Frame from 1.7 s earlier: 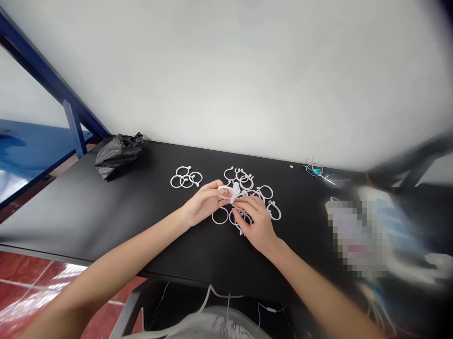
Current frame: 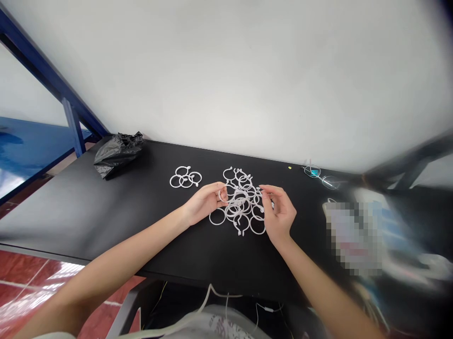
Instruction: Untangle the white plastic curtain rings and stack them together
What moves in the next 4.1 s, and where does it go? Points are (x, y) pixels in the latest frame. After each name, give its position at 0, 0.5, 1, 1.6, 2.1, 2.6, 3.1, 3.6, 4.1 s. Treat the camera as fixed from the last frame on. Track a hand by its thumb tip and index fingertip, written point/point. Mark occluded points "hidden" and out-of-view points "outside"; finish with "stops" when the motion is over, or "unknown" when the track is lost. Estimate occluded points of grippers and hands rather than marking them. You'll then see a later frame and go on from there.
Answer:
white plastic curtain ring: (223, 195) (229, 201) (228, 209) (190, 170) (190, 172) (184, 171) stops
white plastic curtain ring: (217, 216) (217, 216) (217, 216) (217, 216) (217, 216) (217, 213) (230, 205) (229, 204) (234, 211)
left hand: (226, 185)/(221, 193) (231, 190)/(230, 199) (236, 216)/(233, 211) (204, 173)/(195, 168) (203, 174)/(201, 172) (210, 209)/(212, 208) (235, 209)/(228, 205) (233, 202)/(218, 203) (238, 209)/(224, 210)
right hand: (265, 196)/(261, 190) (244, 207)/(238, 202) (239, 214)/(234, 212) (250, 209)/(253, 192) (252, 207)/(251, 197) (252, 207)/(247, 201) (229, 219)/(230, 203) (232, 222)/(232, 202) (230, 219)/(231, 205)

